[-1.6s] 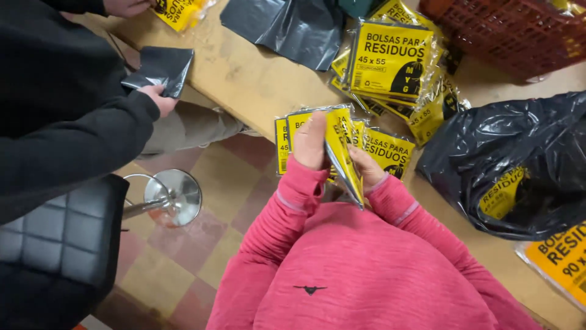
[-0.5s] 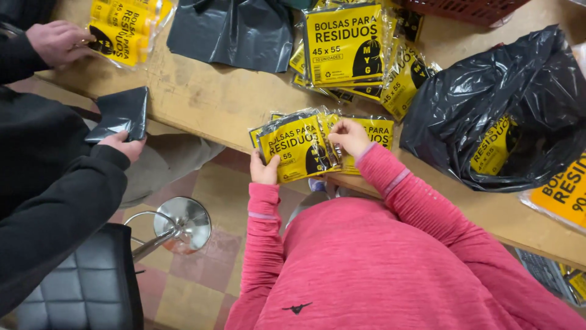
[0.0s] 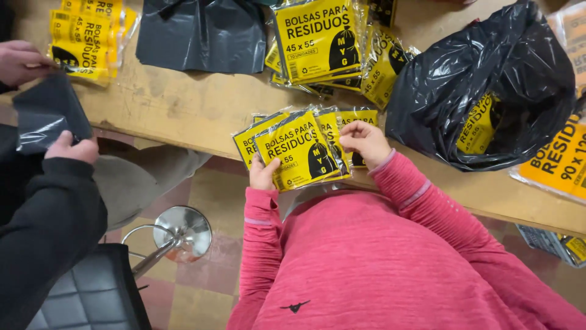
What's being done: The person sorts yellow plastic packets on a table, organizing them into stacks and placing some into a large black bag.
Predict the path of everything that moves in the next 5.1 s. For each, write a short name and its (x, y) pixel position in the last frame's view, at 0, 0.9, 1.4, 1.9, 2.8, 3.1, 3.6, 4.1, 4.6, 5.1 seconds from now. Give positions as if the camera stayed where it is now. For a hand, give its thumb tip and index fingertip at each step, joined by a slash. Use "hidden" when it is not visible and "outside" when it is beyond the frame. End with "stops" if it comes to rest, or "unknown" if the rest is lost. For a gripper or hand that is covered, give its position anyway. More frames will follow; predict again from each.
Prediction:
yellow 45x55 bag packet: (297, 152) (357, 43) (397, 48) stops
yellow 45x55 bag packet: (258, 142) (270, 162) (267, 166) (284, 154) (385, 171) (399, 169) stops
yellow 45x55 bag packet: hidden (306, 143) (292, 145) (292, 143) (292, 138) (294, 139) (317, 174) (300, 139) (277, 150) (285, 164)
yellow 45x55 bag packet: (274, 133) (274, 133) (274, 133) (274, 133) (274, 133) (274, 133) (274, 133) (274, 133) (279, 141) (294, 145)
left hand: (278, 160)/(268, 145) (249, 167)/(242, 162) (247, 170)/(241, 165) (259, 159)/(250, 148) (281, 141)/(254, 132) (280, 144)/(271, 132) (287, 176)/(286, 167) (268, 143)/(250, 138) (265, 168)/(254, 162) (269, 179)/(266, 170)
right hand: (342, 140)/(342, 134) (335, 112)/(336, 107) (300, 143)/(303, 140) (320, 142)/(323, 142) (414, 177)/(419, 175) (380, 164)/(386, 153) (345, 165)/(344, 165) (330, 141)/(327, 138) (310, 145)/(313, 136) (313, 149)/(320, 148)

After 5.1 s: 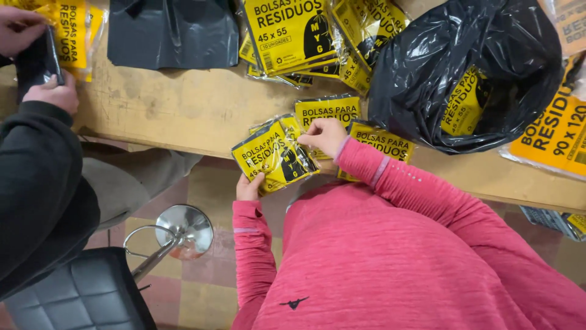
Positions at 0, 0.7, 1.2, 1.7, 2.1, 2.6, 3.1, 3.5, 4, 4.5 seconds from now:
yellow 45x55 bag packet: (275, 156) (271, 151) (309, 29) (374, 18) stops
yellow 45x55 bag packet: (279, 138) (327, 119) (328, 20) outside stops
yellow 45x55 bag packet: (328, 119) (328, 119) (328, 119) (332, 116) (323, 118) (358, 133) (386, 159) (339, 151) (332, 142) (329, 135)
left hand: (262, 173)/(257, 163) (259, 167)/(254, 150) (229, 58)/(240, 40) (309, 122)/(302, 114) (285, 127)/(275, 110) (313, 141)/(312, 128) (356, 150)/(346, 133) (312, 143)/(306, 129) (299, 142)/(294, 138) (288, 143)/(282, 130)
right hand: (300, 140)/(307, 138) (346, 105)/(349, 110) (383, 24)/(384, 12) (366, 112)/(367, 101) (353, 108)/(348, 105) (374, 116)/(373, 115) (404, 172)/(420, 161) (354, 160)/(358, 158) (357, 148)/(364, 149) (357, 145)/(359, 133)

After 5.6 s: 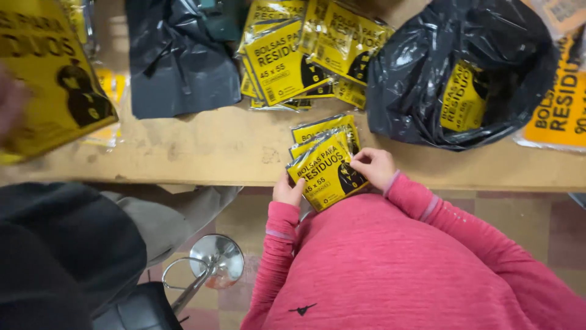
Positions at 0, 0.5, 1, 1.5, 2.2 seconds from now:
yellow 45x55 bag packet: (328, 171) (320, 172) (314, 168) (318, 160) (335, 167)
left hand: (302, 178)/(293, 167) (294, 173)/(292, 156) (287, 168)/(282, 155) (292, 157)/(283, 144) (313, 157)/(301, 146)
right hand: (352, 163)/(354, 161) (349, 174)/(354, 171) (352, 154)/(354, 149) (352, 153)/(359, 153) (363, 160)/(366, 156)

